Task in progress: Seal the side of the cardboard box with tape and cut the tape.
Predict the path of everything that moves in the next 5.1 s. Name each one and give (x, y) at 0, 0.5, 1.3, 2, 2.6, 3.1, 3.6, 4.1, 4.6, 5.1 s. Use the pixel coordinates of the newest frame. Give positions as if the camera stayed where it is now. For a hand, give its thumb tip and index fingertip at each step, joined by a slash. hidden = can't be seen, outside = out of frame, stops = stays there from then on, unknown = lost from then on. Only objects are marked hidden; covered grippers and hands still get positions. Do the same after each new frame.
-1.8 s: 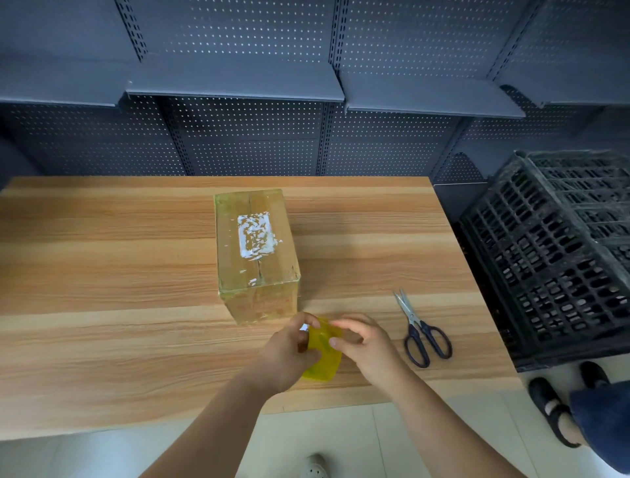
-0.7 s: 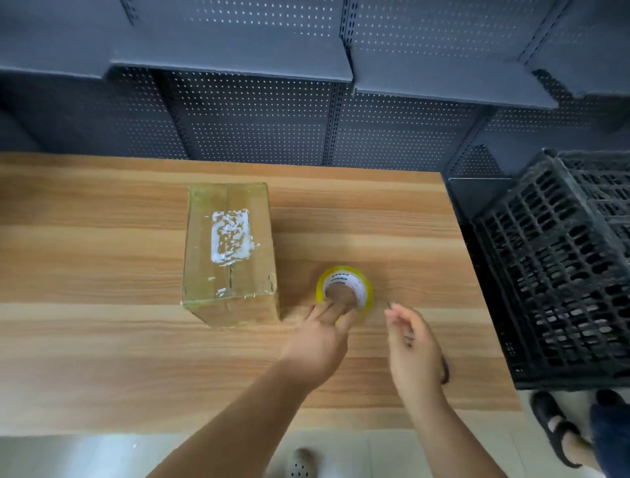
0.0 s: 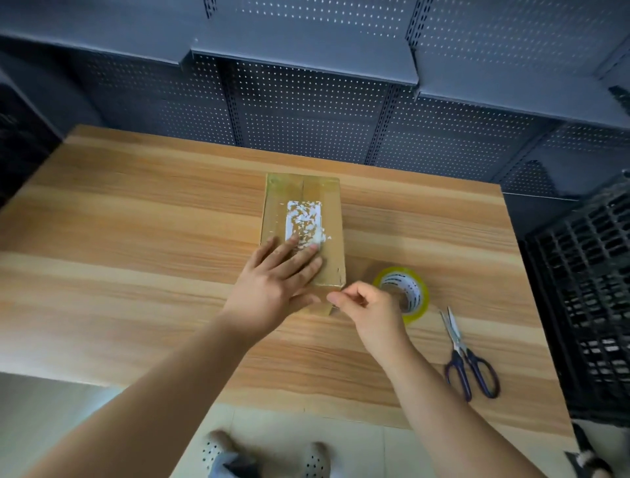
cardboard box: (304, 237) (304, 237) (304, 237) (304, 237) (304, 237) (304, 230) (302, 224) (338, 234) (330, 230) (330, 230)
left hand: (318, 288)/(316, 257) (318, 288)/(315, 260) (296, 294)/(312, 253) (314, 286)/(316, 253) (310, 300)/(312, 259) (331, 293)/(315, 265) (328, 288)/(309, 250) (289, 261)/(305, 231) (315, 294)/(326, 279) (393, 323)/(409, 305)
right hand: (327, 296)/(338, 308) (326, 302)/(344, 275) (330, 299)/(326, 253) (314, 318)/(339, 280) (334, 296)/(344, 262) (428, 307)/(422, 295) (421, 301)/(432, 297) (423, 308)/(423, 295) (412, 326)/(417, 315) (434, 332)/(425, 327)

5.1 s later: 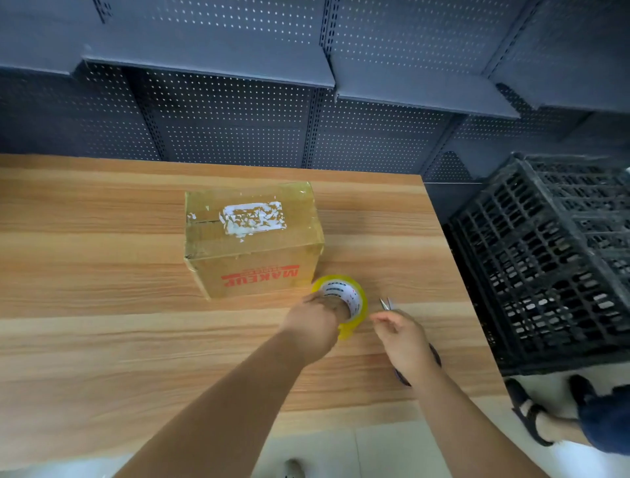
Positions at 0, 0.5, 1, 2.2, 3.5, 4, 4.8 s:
yellow tape roll: (340, 303) (288, 354) (169, 377) (170, 346) (190, 316) (199, 311) (197, 315)
left hand: (335, 322)/(348, 301) (292, 361)/(270, 345) (191, 362)/(185, 357) (193, 332)/(204, 321) (210, 310)/(214, 303) (215, 308)/(216, 302) (212, 294)/(200, 282)
right hand: (376, 323)/(366, 320) (315, 319)/(309, 302) (213, 309)/(207, 317) (191, 243)/(189, 240) (194, 235)/(200, 232) (196, 235)/(193, 225) (202, 252)/(187, 233)

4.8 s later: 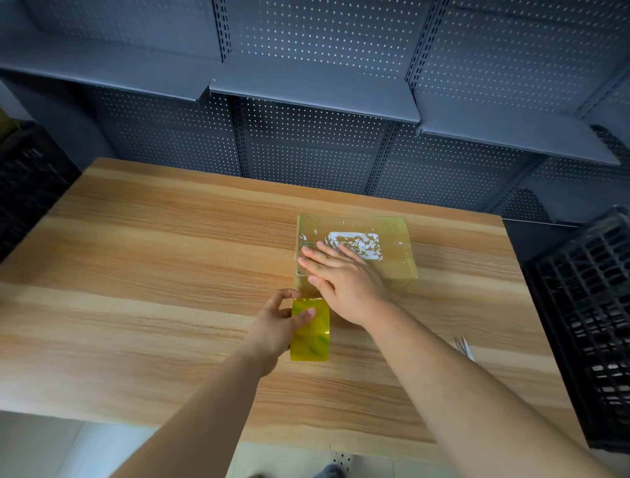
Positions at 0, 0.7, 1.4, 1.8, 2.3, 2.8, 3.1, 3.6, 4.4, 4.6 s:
dark blue-handled scissors: (465, 351) (480, 387) (382, 314) (368, 306) (359, 301) (355, 299) (357, 297) (360, 300) (336, 246) (339, 244)
left hand: (315, 311)/(303, 298) (310, 310)/(303, 291) (310, 313)/(302, 291) (310, 315)/(303, 295) (311, 316)/(302, 298) (310, 312)/(302, 296) (313, 310)/(303, 296) (314, 312)/(305, 297) (310, 321)/(302, 300) (311, 323)/(304, 299)
right hand: (311, 273)/(298, 253) (474, 402)/(487, 408) (379, 339)/(386, 322) (366, 327)/(374, 314) (358, 319)/(365, 309) (358, 317)/(364, 307) (363, 316)/(369, 308) (359, 322)/(369, 304) (327, 261)/(347, 246) (328, 257)/(352, 240)

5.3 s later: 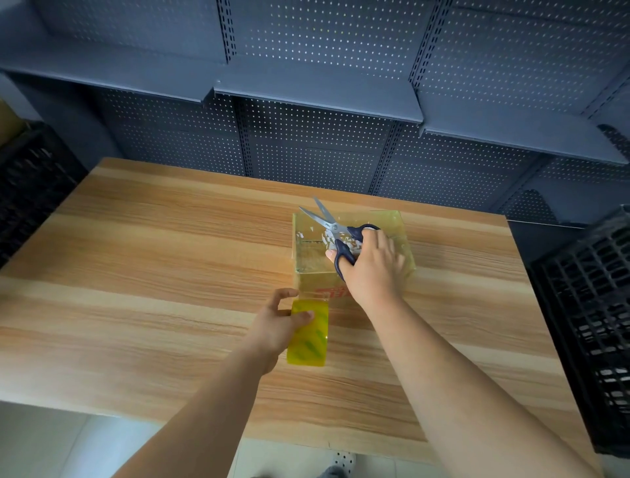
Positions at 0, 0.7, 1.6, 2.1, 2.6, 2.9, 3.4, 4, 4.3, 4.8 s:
yellow tape roll: (308, 332) (305, 330) (301, 330) (302, 330) (304, 338) (302, 339) (303, 339) (296, 323) stops
dark blue-handled scissors: (341, 235) (390, 318) (354, 303) (356, 304) (356, 308) (370, 307) (353, 237) (354, 221) (384, 310) (360, 299)
left hand: (313, 314)/(302, 296) (310, 317)/(299, 300) (307, 316)/(297, 299) (307, 315)/(297, 298) (311, 322)/(301, 303) (309, 325)/(300, 306) (310, 327)/(299, 309) (300, 309)/(291, 293) stops
right hand: (332, 247)/(361, 235) (381, 339)/(402, 327) (352, 323)/(363, 315) (353, 325)/(369, 315) (352, 331)/(371, 314) (363, 326)/(386, 312) (338, 257)/(358, 237) (332, 232)/(359, 230) (375, 335)/(399, 322) (348, 321)/(370, 308)

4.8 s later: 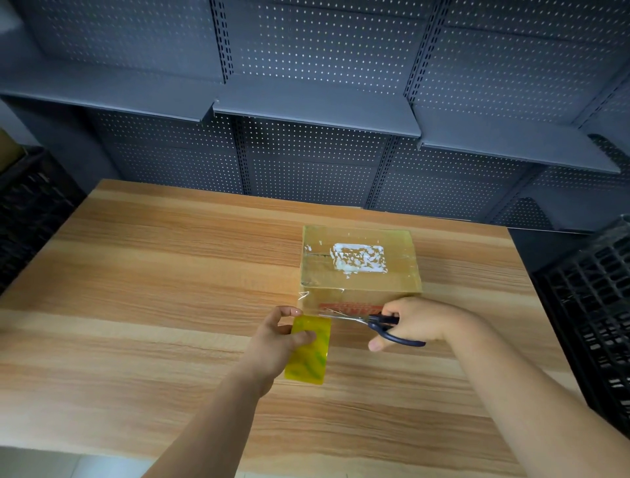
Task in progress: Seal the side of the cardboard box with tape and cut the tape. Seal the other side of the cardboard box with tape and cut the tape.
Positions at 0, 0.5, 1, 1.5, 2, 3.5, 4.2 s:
yellow tape roll: (308, 350) (309, 347) (309, 348) (301, 355) (322, 373) (449, 327) (421, 332)
dark blue-handled scissors: (374, 323) (360, 321) (358, 318) (366, 316) (473, 368) (504, 374) (476, 368)
left hand: (313, 336)/(303, 318) (313, 336)/(302, 317) (314, 336)/(303, 317) (307, 343)/(295, 326) (321, 358)/(309, 335) (435, 358)/(439, 338) (292, 331)/(297, 335)
right hand: (364, 348)/(384, 331) (351, 340)/(370, 331) (356, 343)/(373, 331) (363, 350)/(383, 324) (465, 374)/(484, 387) (490, 394)/(487, 382) (340, 301)/(340, 308)

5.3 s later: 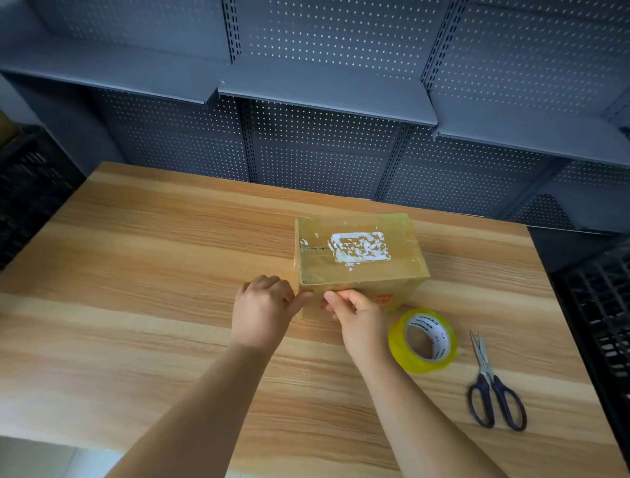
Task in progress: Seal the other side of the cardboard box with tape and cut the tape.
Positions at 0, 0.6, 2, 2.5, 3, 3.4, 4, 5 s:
yellow tape roll: (422, 341) (422, 341) (422, 341) (422, 341) (422, 341) (422, 341) (426, 335) (291, 368)
left hand: (308, 293)/(287, 305) (327, 295)/(319, 265) (314, 297)/(319, 264) (315, 295)/(320, 267) (330, 300)/(318, 275) (336, 290)/(329, 254) (428, 363)/(435, 342) (298, 339)/(285, 354)
right hand: (327, 292)/(325, 304) (356, 290)/(362, 296) (329, 298)/(332, 262) (330, 294)/(331, 261) (353, 297)/(356, 263) (475, 367)/(474, 362) (450, 356)/(452, 328) (318, 333)/(311, 331)

